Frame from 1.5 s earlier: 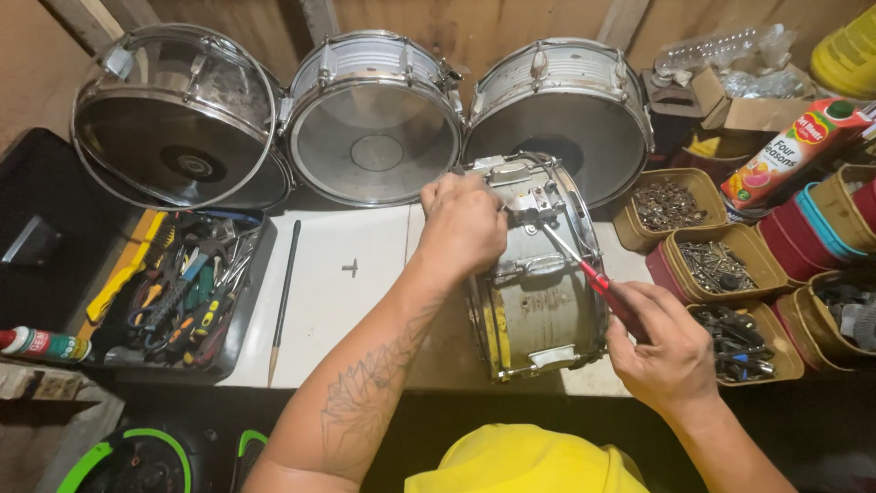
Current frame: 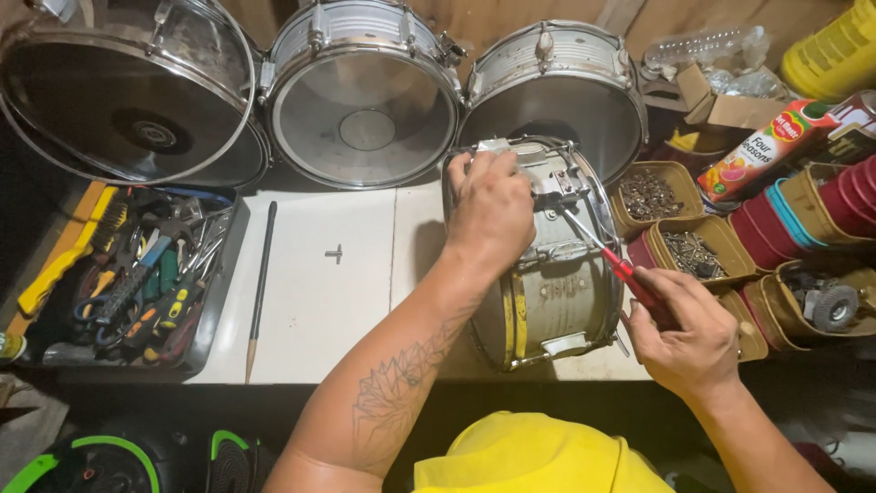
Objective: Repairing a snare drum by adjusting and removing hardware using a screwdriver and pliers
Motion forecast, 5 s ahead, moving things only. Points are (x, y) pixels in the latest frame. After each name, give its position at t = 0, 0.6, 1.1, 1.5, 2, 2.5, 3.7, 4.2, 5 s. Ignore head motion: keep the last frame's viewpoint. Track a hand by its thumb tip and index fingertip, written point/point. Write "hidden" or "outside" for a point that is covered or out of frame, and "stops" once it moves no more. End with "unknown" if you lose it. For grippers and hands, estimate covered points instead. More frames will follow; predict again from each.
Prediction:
left hand: (505, 199)/(522, 207) (507, 198)/(533, 193) (511, 198)/(526, 195) (517, 198)/(522, 198) (503, 212)/(527, 198) (521, 202)/(523, 197) (508, 206)/(517, 203) (523, 200)/(522, 199) (506, 201)/(516, 200)

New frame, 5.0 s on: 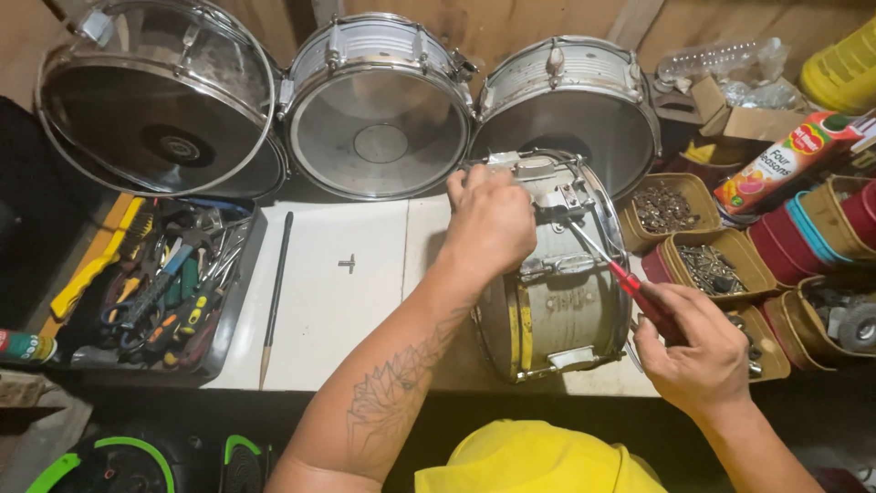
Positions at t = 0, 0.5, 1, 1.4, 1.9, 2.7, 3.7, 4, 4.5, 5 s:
left hand: (511, 216)/(522, 214) (523, 210)/(522, 214) (508, 223)/(530, 219) (512, 216)/(527, 230) (513, 214)/(531, 215) (514, 227)/(536, 227) (507, 226)/(538, 213) (520, 209)/(535, 214) (516, 213)/(531, 210) (526, 210)/(523, 208)

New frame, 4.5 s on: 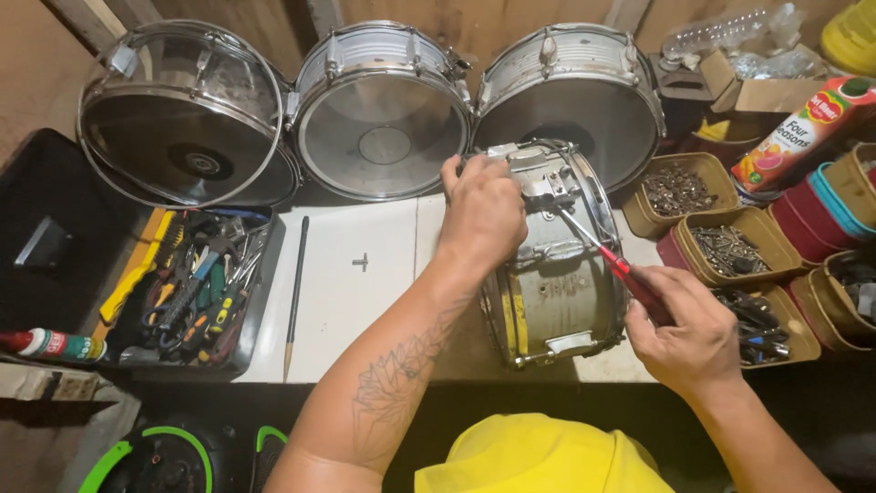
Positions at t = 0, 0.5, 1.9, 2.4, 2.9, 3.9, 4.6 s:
red-handled screwdriver: (613, 262) (619, 260) (652, 249) (643, 247) (637, 249) (633, 263) (600, 336)
left hand: (504, 206)/(520, 203) (515, 203)/(514, 201) (487, 205)/(481, 190) (484, 205)/(478, 187) (496, 194)/(493, 187) (504, 195)/(502, 192) (494, 195)/(496, 189)
right hand: (644, 301)/(638, 269) (642, 299)/(638, 268) (660, 279)/(650, 261) (650, 279)/(642, 261) (648, 288)/(635, 260) (653, 318)/(641, 272) (606, 359)/(611, 336)

